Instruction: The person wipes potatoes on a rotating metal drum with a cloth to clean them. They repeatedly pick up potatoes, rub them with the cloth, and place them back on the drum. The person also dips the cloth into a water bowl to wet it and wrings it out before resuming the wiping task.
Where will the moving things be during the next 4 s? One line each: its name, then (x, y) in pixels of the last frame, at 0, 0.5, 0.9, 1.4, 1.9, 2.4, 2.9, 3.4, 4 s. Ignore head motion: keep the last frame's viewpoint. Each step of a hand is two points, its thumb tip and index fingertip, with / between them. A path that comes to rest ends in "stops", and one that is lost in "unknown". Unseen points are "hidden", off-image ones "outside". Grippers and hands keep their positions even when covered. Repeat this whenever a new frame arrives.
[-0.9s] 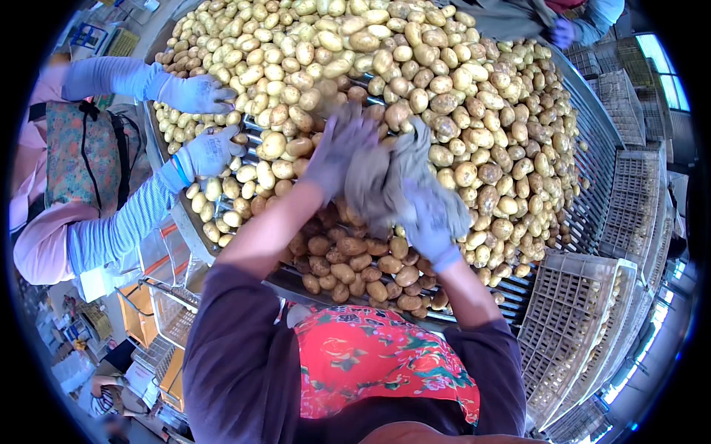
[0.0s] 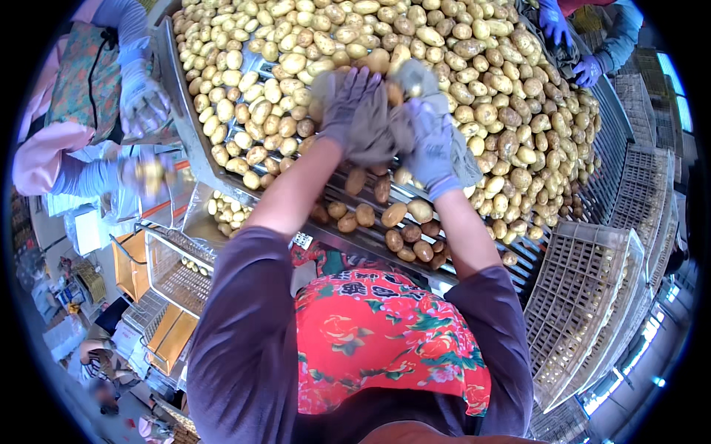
grey cloth: (394, 122) (414, 138) (396, 163) (470, 173) (535, 177) (489, 157) (490, 165) (531, 179) (509, 220)
yellow-brown potato: hidden hidden hidden hidden (387, 111) (372, 125) (259, 249) hidden hidden
left hand: (374, 129)/(378, 93) (388, 127)/(400, 107) (320, 134)/(325, 98) (424, 195)/(432, 165) (381, 129)/(388, 98) (374, 143)/(374, 110) (249, 251)/(255, 235) (259, 214)/(254, 180) (426, 219)/(423, 205)
right hand: (402, 156)/(404, 120) (413, 191)/(418, 155) (386, 205)/(389, 164) (523, 188)/(528, 162) (604, 217)/(607, 194) (478, 151)/(497, 129) (467, 139)/(477, 125) (574, 197)/(587, 164) (575, 253)/(586, 230)

